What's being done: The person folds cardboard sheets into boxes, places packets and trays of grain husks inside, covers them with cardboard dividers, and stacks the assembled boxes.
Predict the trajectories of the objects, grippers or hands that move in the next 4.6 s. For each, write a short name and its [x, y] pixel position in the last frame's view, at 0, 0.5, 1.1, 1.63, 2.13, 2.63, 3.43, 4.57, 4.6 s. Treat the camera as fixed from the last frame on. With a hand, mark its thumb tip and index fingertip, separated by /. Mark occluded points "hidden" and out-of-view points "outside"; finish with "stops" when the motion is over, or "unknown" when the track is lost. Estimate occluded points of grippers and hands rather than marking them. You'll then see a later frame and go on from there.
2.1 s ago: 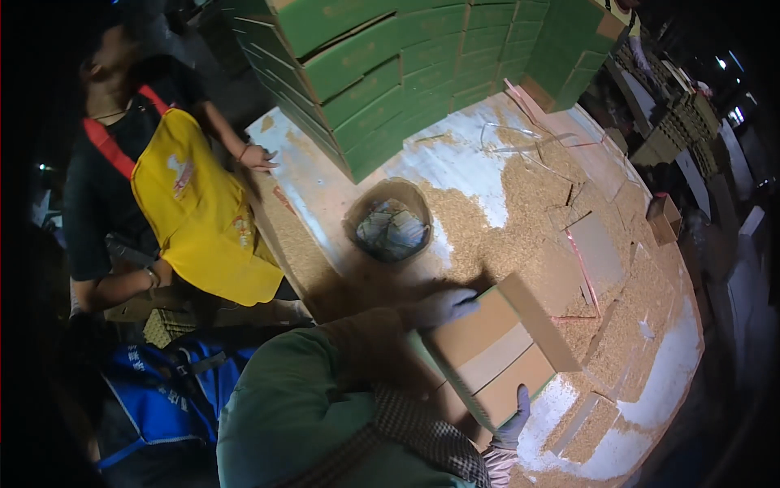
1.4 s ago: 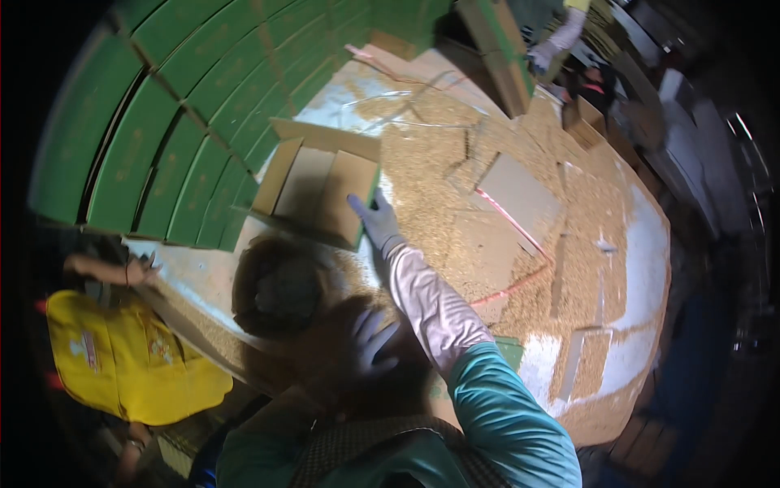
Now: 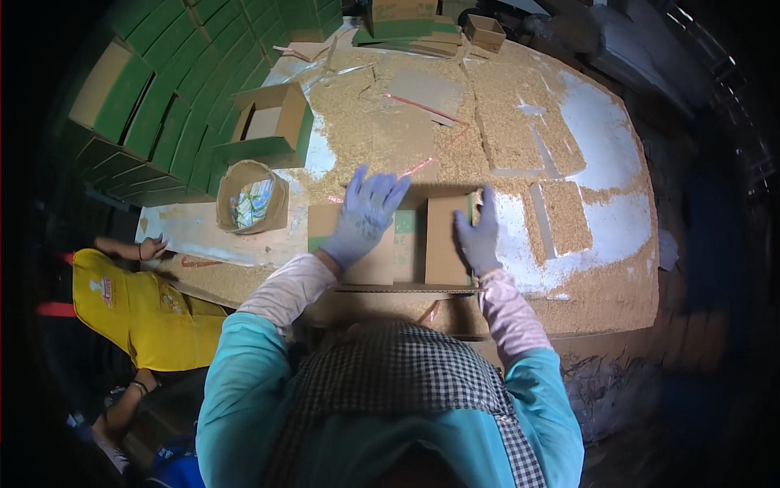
green cardboard box: [396, 238] [388, 228] [358, 233] [364, 231] [400, 227] [363, 232] [377, 242] [385, 239] [385, 239]
white foam tray of grain husks: [561, 217] [561, 217] [561, 217] [556, 210] [402, 218] [389, 223] [380, 243] stops
left hand: [395, 228]/[401, 190] [356, 230]/[346, 192] [306, 237]/[301, 213] [315, 232]/[302, 209] [352, 223]/[354, 201] [344, 210]/[330, 198] [273, 207]/[272, 203] [271, 195]/[267, 198] [268, 194]/[265, 197]
right hand: [467, 214]/[500, 190] [452, 240]/[446, 233] [559, 228]/[561, 241] [580, 240]/[569, 231] [448, 205]/[447, 184] [427, 201]/[437, 180] [399, 187]/[416, 200] [513, 104]/[512, 104] [517, 103]/[516, 102]

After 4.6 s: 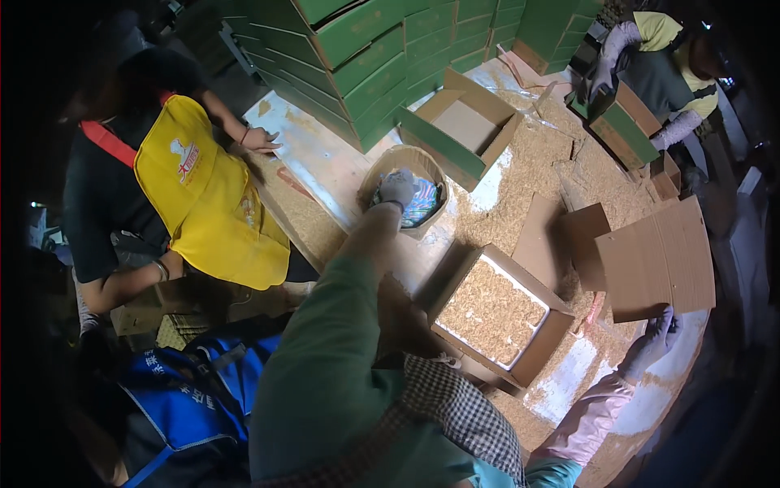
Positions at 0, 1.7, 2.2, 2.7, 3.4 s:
green cardboard box: [500, 317] [494, 312] [560, 193] [465, 106] [458, 97]
green cardboard box: [543, 348] [543, 348] [543, 348] [543, 348] [510, 327]
brown cardboard divider sheet: [656, 261] [494, 324] [553, 183] [457, 93] [457, 90]
left hand: [418, 180]/[411, 179] [484, 310]/[461, 271] [422, 109]/[420, 98] [389, 123]/[382, 106] [429, 308]/[445, 285]
right hand: [672, 310]/[671, 305] [509, 341]/[530, 316] [581, 253]/[569, 238] [501, 146]/[518, 146] [526, 393]/[576, 380]

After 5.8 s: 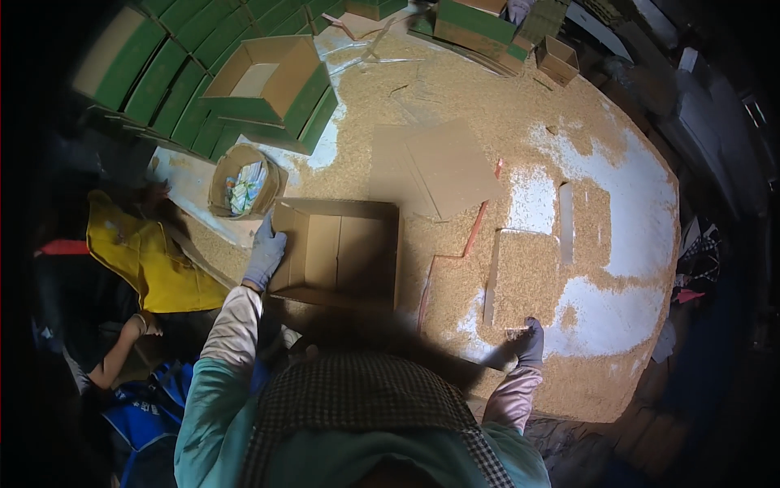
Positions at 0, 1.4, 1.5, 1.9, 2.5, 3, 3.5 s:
green cardboard box: [268, 83] [268, 83] [268, 83] [268, 83] [268, 83] [268, 83] [257, 104]
green cardboard box: [335, 254] [382, 270] [354, 264] [350, 260] [338, 258] [360, 256] [338, 44]
white foam tray of grain husks: [524, 278] [384, 267] [370, 264] [370, 264] hidden hidden hidden
brown cardboard divider sheet: [408, 173] [408, 173] [408, 173] [406, 169] [322, 260] [344, 261] [293, 41]
small printed packet: hidden hidden [244, 207] [336, 270] hidden hidden hidden
left hand: [278, 235]/[274, 209] [276, 171]/[271, 172] [262, 180]/[260, 179] [326, 271]/[331, 261] [291, 240]/[291, 222] [320, 252]/[317, 221] [245, 99]/[236, 91]
right hand: [522, 318]/[522, 316] [416, 271]/[434, 252] [408, 216]/[420, 216] [434, 174]/[453, 156] [361, 290]/[363, 267] [395, 268]/[421, 248] [351, 54]/[351, 55]

